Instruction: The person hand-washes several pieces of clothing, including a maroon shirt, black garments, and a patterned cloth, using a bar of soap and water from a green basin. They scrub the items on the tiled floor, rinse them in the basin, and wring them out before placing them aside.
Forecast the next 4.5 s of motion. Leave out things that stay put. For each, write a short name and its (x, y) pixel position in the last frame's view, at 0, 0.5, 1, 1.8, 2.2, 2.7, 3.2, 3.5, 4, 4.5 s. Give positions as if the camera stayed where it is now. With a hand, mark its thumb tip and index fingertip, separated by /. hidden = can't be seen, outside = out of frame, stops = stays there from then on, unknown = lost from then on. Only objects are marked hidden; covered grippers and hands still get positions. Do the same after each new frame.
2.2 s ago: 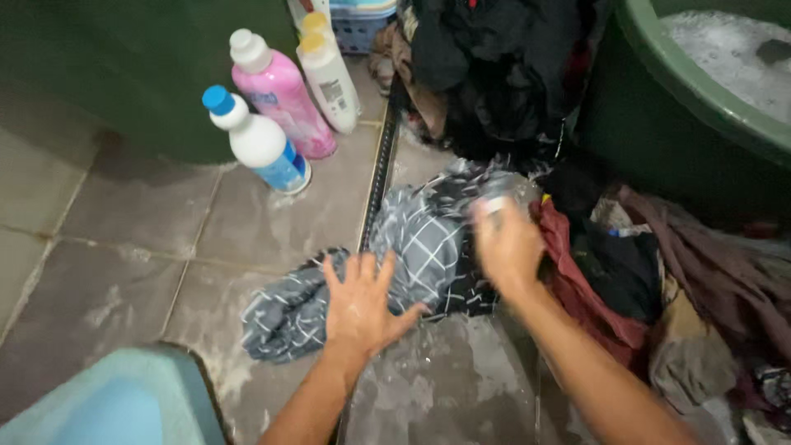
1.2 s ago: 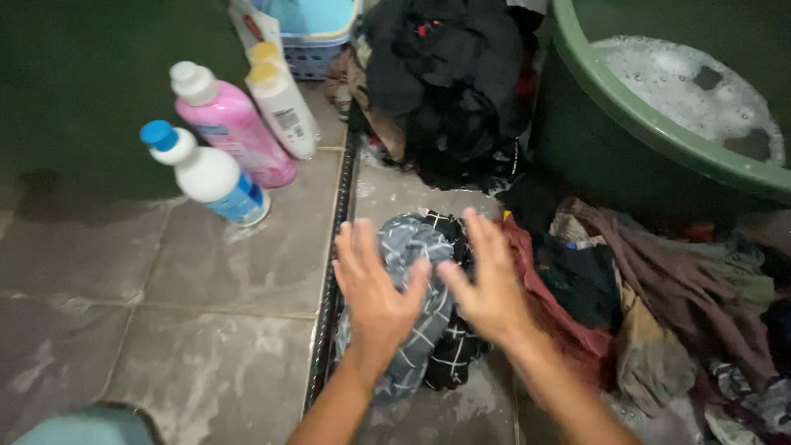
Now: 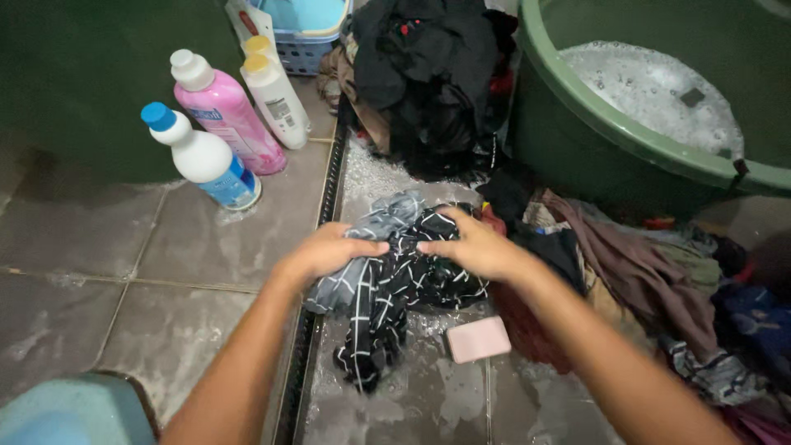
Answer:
black and grey checked cloth: (393, 274) (375, 195) (388, 237) (390, 228) (398, 251) (390, 209) (407, 216) (407, 258) (404, 276) (403, 275)
left hand: (380, 248)/(370, 233) (391, 249)/(371, 215) (392, 208)/(382, 217) (397, 237)/(373, 210) (408, 253)/(379, 243) (412, 267)/(390, 210) (415, 241)/(386, 201) (402, 273)/(368, 243) (401, 307)/(378, 286) (403, 299)/(376, 282)
right hand: (428, 241)/(434, 217) (390, 251)/(401, 216) (404, 209)/(414, 214) (394, 189)/(408, 194) (411, 237)/(421, 223) (404, 224)/(414, 186) (402, 197)/(419, 193) (414, 196)/(446, 175) (395, 234)/(404, 236) (415, 232)/(421, 222)

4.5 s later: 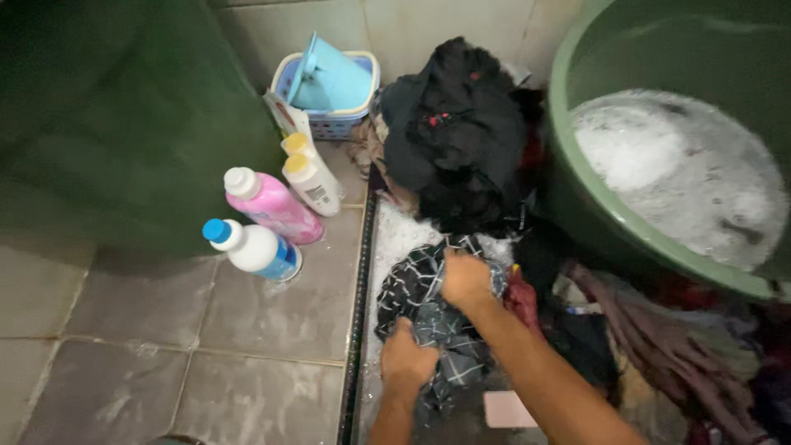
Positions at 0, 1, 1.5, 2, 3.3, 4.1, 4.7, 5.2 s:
black and grey checked cloth: (435, 319) (433, 303) (408, 289) stops
light blue plastic water dipper: (331, 79) (331, 79) (331, 79) (290, 54) outside outside (396, 127) (364, 183)
left hand: (437, 346)/(409, 327) (421, 273)/(382, 252) (347, 286)/(344, 276) (356, 297)/(351, 279) (362, 304)/(353, 269) (372, 245)/(369, 247) (463, 226)/(463, 218) (435, 243)/(423, 234)
right hand: (446, 273)/(451, 261) (427, 258)/(435, 227) (346, 164)/(355, 157) (298, 77)/(319, 66) outside outside (465, 220)/(443, 219) (448, 206)/(432, 206)

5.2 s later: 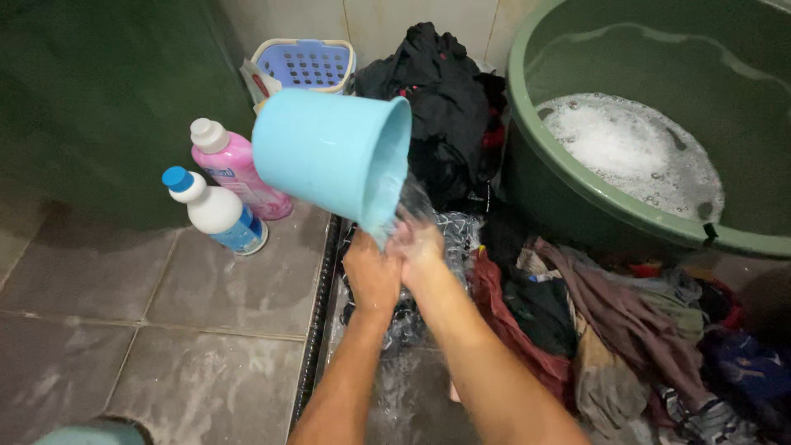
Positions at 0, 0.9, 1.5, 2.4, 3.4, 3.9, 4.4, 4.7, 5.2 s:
light blue plastic water dipper: (334, 155) (359, 210) (280, 25) outside stops
left hand: (398, 229)/(387, 222) (350, 230)/(367, 234) (365, 231)/(353, 224) (505, 162)/(505, 137) outside outside unknown
right hand: (414, 210)/(399, 210) (398, 288)/(413, 278) (333, 52)/(338, 63) (560, 142)/(553, 159) outside unknown

